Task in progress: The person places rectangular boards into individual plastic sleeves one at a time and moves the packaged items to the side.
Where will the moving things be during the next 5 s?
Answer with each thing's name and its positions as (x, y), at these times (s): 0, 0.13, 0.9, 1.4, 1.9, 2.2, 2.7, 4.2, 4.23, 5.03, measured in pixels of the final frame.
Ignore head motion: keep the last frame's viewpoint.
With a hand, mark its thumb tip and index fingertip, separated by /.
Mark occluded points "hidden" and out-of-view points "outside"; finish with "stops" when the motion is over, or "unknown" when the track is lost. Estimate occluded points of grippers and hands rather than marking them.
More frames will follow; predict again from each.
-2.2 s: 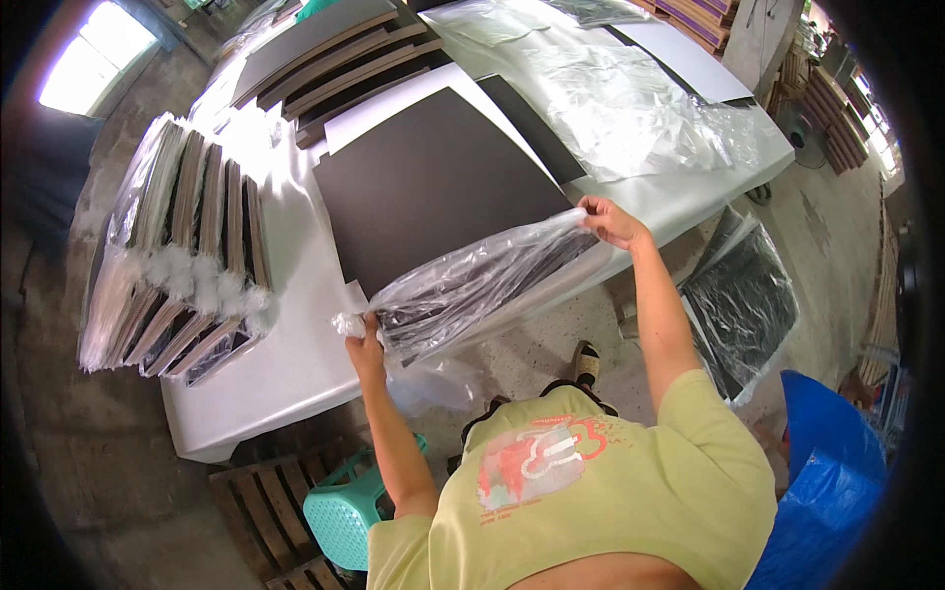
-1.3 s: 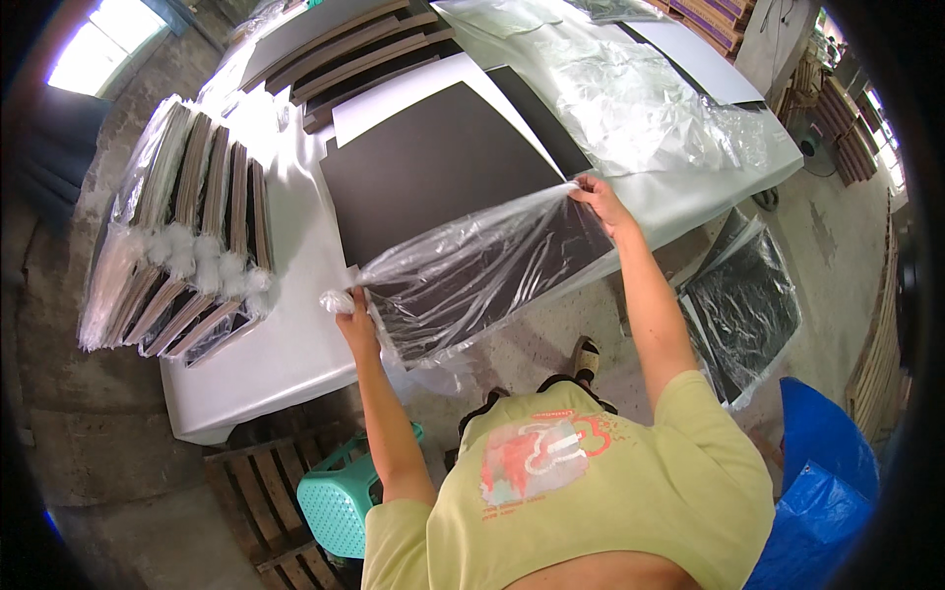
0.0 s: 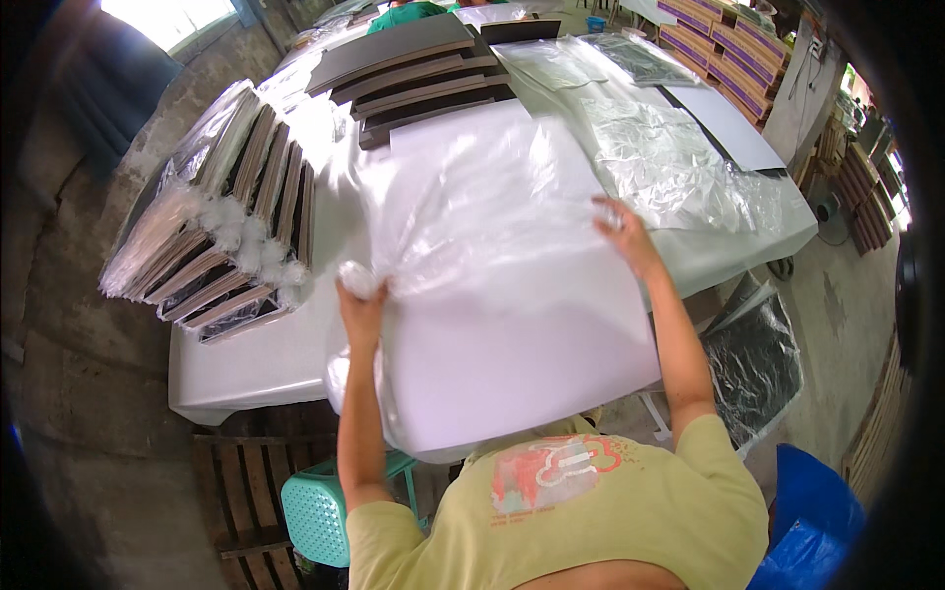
black and white board: (505, 288) (509, 303) (522, 300) (522, 320) (526, 306) (549, 303) (751, 327) (751, 367) stops
clear plastic sleeve: (480, 206) (493, 233) (521, 282) (523, 317) (526, 306) (549, 303) (751, 327) (751, 367) stops
bundle of clear plastic sleeves: (351, 361) (389, 381) (428, 383) (410, 447) (416, 465) (447, 426) (580, 382) (548, 327) (543, 327) (471, 335)
left hand: (384, 277)/(368, 270) (426, 315)/(404, 299) (430, 384)/(412, 362) (416, 445)/(407, 414) (399, 397)/(403, 397) (477, 428)/(472, 416) (625, 347)/(624, 330) (541, 305)/(527, 299) (536, 309)/(522, 302) (464, 297)/(459, 295)
right hand: (594, 225)/(599, 204) (590, 272)/(599, 256) (652, 346)/(648, 350) (670, 375)/(668, 380) (683, 330)/(687, 321) (650, 354)/(650, 350) (724, 454)/(723, 450) (563, 296)/(560, 289) (554, 296)/(553, 287) (527, 292)/(534, 254)

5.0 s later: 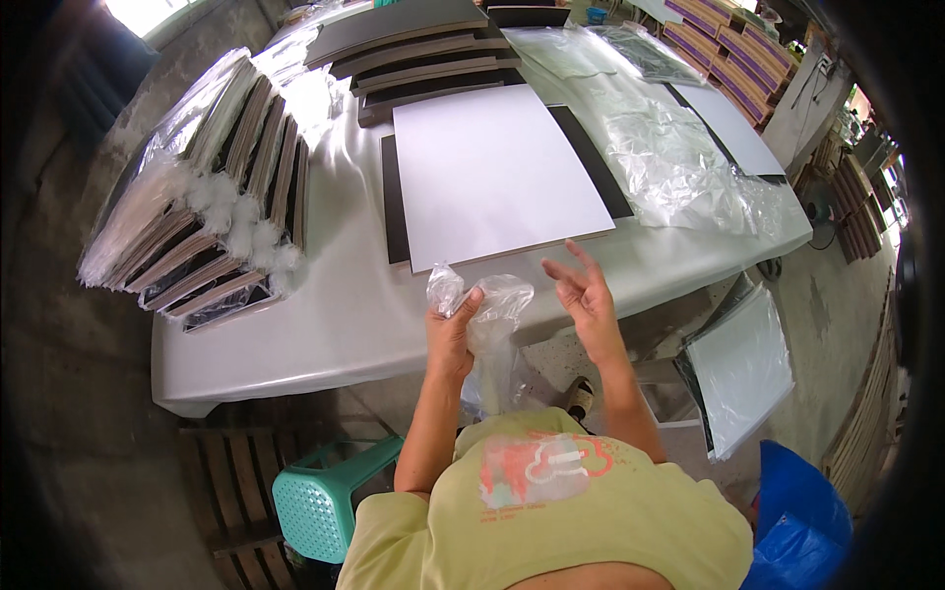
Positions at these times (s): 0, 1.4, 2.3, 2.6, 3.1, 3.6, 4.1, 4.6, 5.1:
clear plastic sleeve: hidden (536, 317) (624, 332) (582, 345) (548, 361) (499, 366) (641, 347) (511, 403) (524, 384)
bundle of clear plastic sleeves: (490, 332) (438, 390) (547, 381) (477, 388) (410, 419) (347, 395) (460, 410) hidden hidden
left hand: (485, 292)/(477, 289) (530, 337)/(505, 301) (577, 398)/(578, 353) (445, 357)/(463, 333) (433, 446)/(449, 398) (368, 360)/(359, 319) (399, 372)/(379, 342) (453, 371)/(431, 341) (469, 364)/(447, 332)
right hand: (553, 288)/(560, 248) (564, 297)/(563, 294) (666, 223)/(654, 235) (682, 210)/(675, 225) (696, 241)/(684, 251) (720, 267)/(698, 253) (713, 263)/(686, 235) (703, 266)/(675, 237) (706, 265)/(677, 238)

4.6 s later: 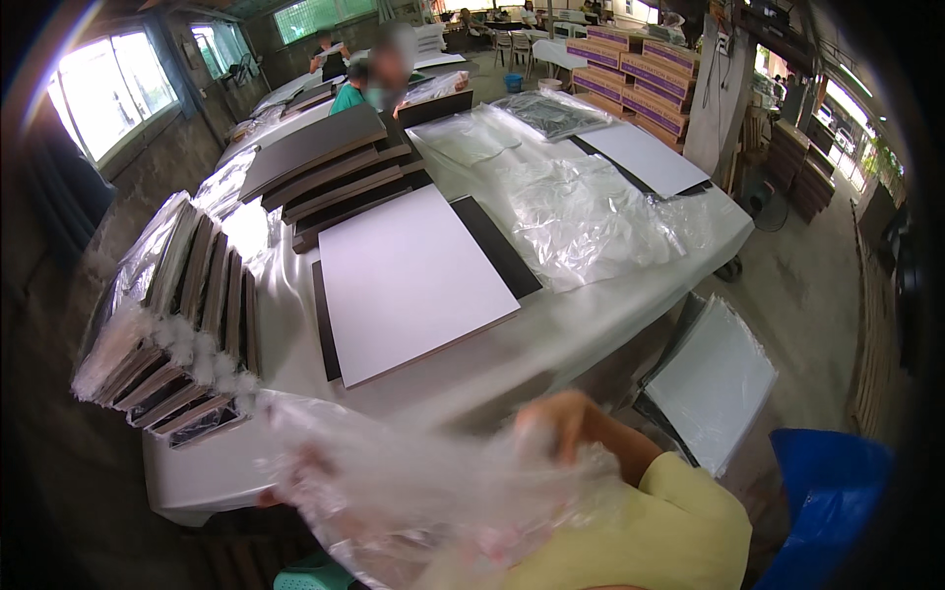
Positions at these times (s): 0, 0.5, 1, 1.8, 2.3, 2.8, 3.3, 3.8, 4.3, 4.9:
black and white board: (411, 280) (411, 280) (411, 280) (411, 280) (411, 280) (411, 280) (409, 279) (432, 339) (439, 321) (451, 334)
clear plastic sleeve: (436, 487) (444, 470) (487, 432) (444, 421) (502, 398) (472, 394) (444, 359) (471, 428) (475, 398) (471, 405)
bundle of clear plastic sleeves: hidden hidden hidden (410, 509) (413, 503) (407, 482) (372, 465) (391, 497) (395, 481) (392, 482)
left hand: (387, 466)/(371, 442) (399, 458)/(382, 433) (403, 448)/(390, 420) (339, 469)/(344, 426) (416, 484)/(418, 444) (378, 437)/(365, 412) (362, 387)/(345, 375) (382, 459)/(377, 452) (383, 431)/(374, 425) (375, 427)/(367, 414)
right hand: (599, 323)/(569, 304) (604, 321)/(572, 304) (607, 323)/(575, 308) (597, 386)/(568, 387) (625, 309)/(597, 283) (570, 357)/(552, 334) (522, 306)/(522, 291) (569, 359)/(568, 339) (575, 354)/(572, 343) (576, 335)/(573, 332)

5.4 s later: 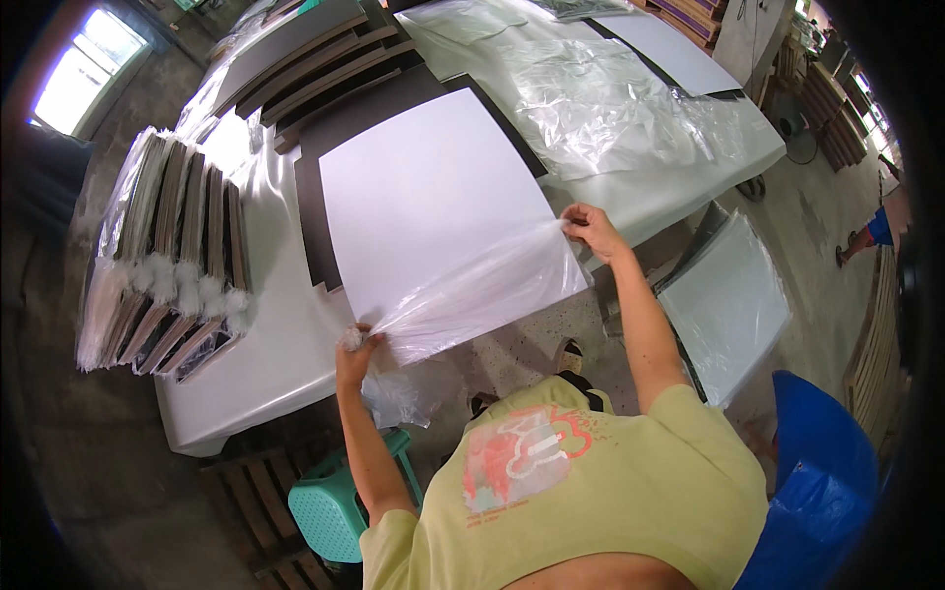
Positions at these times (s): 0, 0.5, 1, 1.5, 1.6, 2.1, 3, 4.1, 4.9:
black and white board: (443, 224) (428, 229) (324, 98) (391, 190) (427, 244) (455, 283) (458, 261) (707, 312) (721, 309)
clear plastic sleeve: (475, 292) (454, 284) (305, 71) (357, 118) (390, 172) (442, 239) (458, 260) (706, 313) (721, 309)
bundle of clear plastic sleeves: (396, 392) (383, 391) (343, 342) (369, 379) (393, 403) (416, 433) (422, 432) hidden (559, 311)
left hand: (378, 337)/(369, 331) (337, 309)/(331, 304) (222, 220)/(221, 221) (302, 263)/(284, 259) (338, 296)/(322, 288) (359, 367)/(353, 366) (397, 357)/(383, 356) (557, 328)/(556, 327) (489, 254)/(511, 248)
right hand: (562, 231)/(562, 222) (542, 193)/(541, 178) (519, 53)/(529, 45) (549, 140)/(555, 125) (540, 210)/(537, 184) (588, 250)/(598, 258) (567, 281)/(576, 266) (732, 375)/(733, 375) (567, 305)/(557, 259)

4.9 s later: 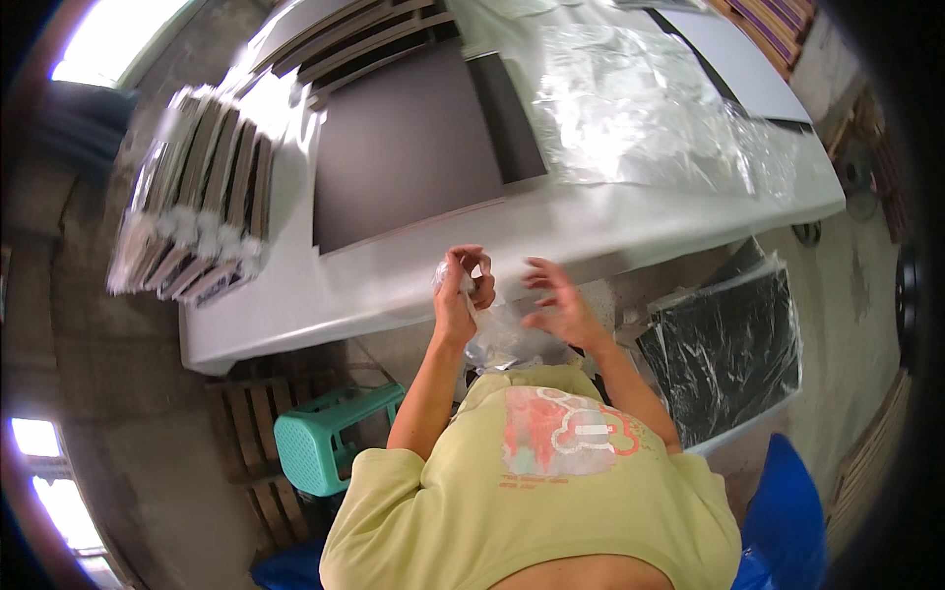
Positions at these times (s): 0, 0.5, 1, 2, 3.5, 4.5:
clear plastic sleeve: hidden hidden hidden (398, 345) (430, 367) (466, 346)
bundle of clear plastic sleeves: (509, 327) (479, 376) (453, 390) (376, 371) (347, 416) (392, 408)
left hand: (447, 256)/(476, 252) (371, 330)/(389, 326) (459, 367)/(466, 372) (353, 317)/(375, 315) (325, 421)/(353, 400) (356, 395)/(378, 366)
right hand: (534, 319)/(536, 268) (516, 397)/(513, 374) (451, 398)/(453, 371) (405, 304)/(407, 295) (586, 195)/(575, 223) (659, 213)/(635, 199)

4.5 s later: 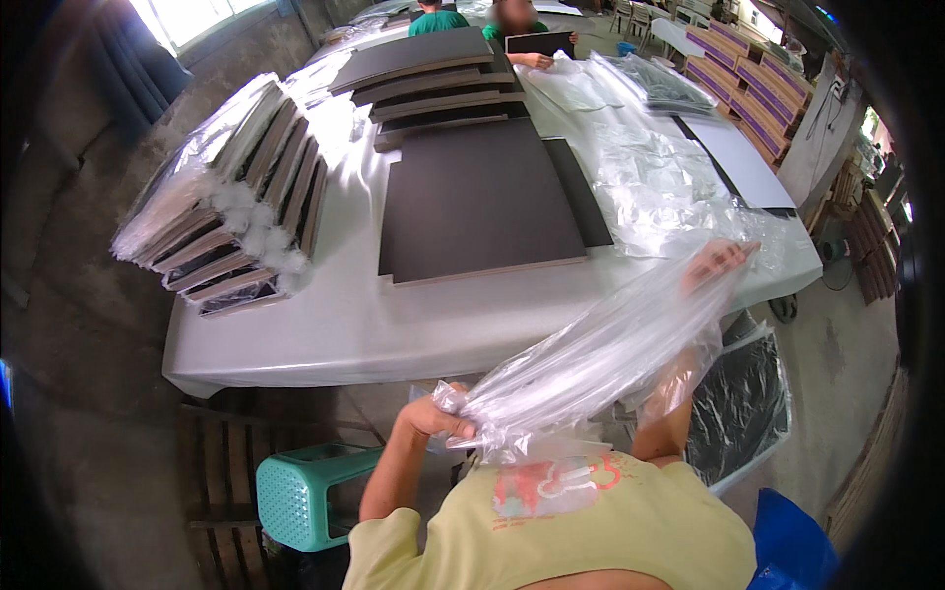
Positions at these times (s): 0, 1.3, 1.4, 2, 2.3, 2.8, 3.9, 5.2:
black and white board: (480, 199) (480, 199) (480, 199) (479, 198) (486, 246) (496, 252) (498, 287) (525, 329)
clear plastic sleeve: (591, 361) (501, 347) (495, 336) (492, 275) (502, 349) (511, 341) (508, 319) (522, 271)
bundle of clear plastic sleeves: (480, 435) (438, 413) (437, 409) (412, 369) (423, 397) (417, 401) (327, 303) (408, 361)
left hand: (442, 419)/(465, 393) (400, 368)/(392, 343) (399, 356)/(389, 331) (399, 289)/(393, 265) (401, 367)/(404, 349) (408, 354)/(404, 351) (345, 299)/(341, 279) (421, 355)/(406, 342)
right hand: (724, 266)/(718, 252) (607, 330)/(601, 299) (602, 322)/(598, 291) (591, 264)/(596, 242) (609, 311)/(617, 300) (617, 321)/(623, 314) (658, 245)/(642, 230) (637, 302)/(638, 305)

